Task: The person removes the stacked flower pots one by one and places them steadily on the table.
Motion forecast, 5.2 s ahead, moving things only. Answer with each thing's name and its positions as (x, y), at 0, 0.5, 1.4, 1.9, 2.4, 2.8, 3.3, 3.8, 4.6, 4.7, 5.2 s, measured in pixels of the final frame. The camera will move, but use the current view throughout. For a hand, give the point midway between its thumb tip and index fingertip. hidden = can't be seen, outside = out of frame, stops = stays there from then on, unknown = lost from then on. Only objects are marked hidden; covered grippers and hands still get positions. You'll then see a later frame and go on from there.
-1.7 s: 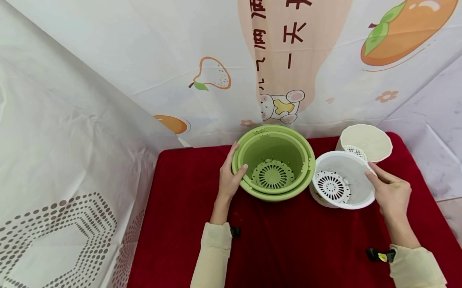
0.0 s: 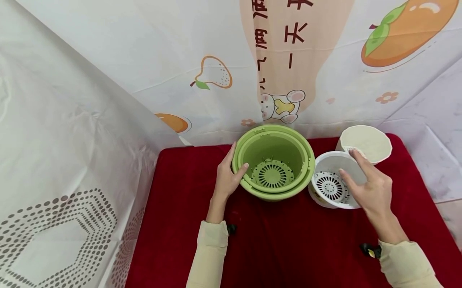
left hand: (240, 152) (240, 152) (242, 148) (242, 146) (243, 147) (240, 147) (239, 146) stops
right hand: (348, 161) (329, 161) (312, 155) (310, 152) (311, 149) stops

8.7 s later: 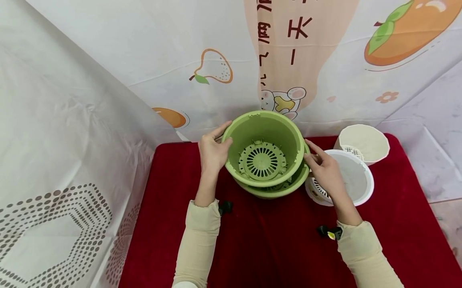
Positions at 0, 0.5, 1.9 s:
smaller green plastic flower pot: (263, 150) (261, 144) (242, 126)
left hand: (229, 130) (224, 122) (200, 105)

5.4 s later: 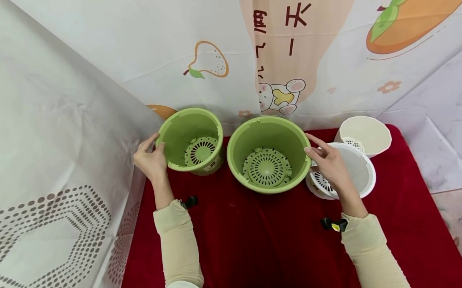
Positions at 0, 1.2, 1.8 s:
smaller green plastic flower pot: (191, 142) (196, 154) (197, 156)
left hand: (155, 138) (164, 150) (166, 152)

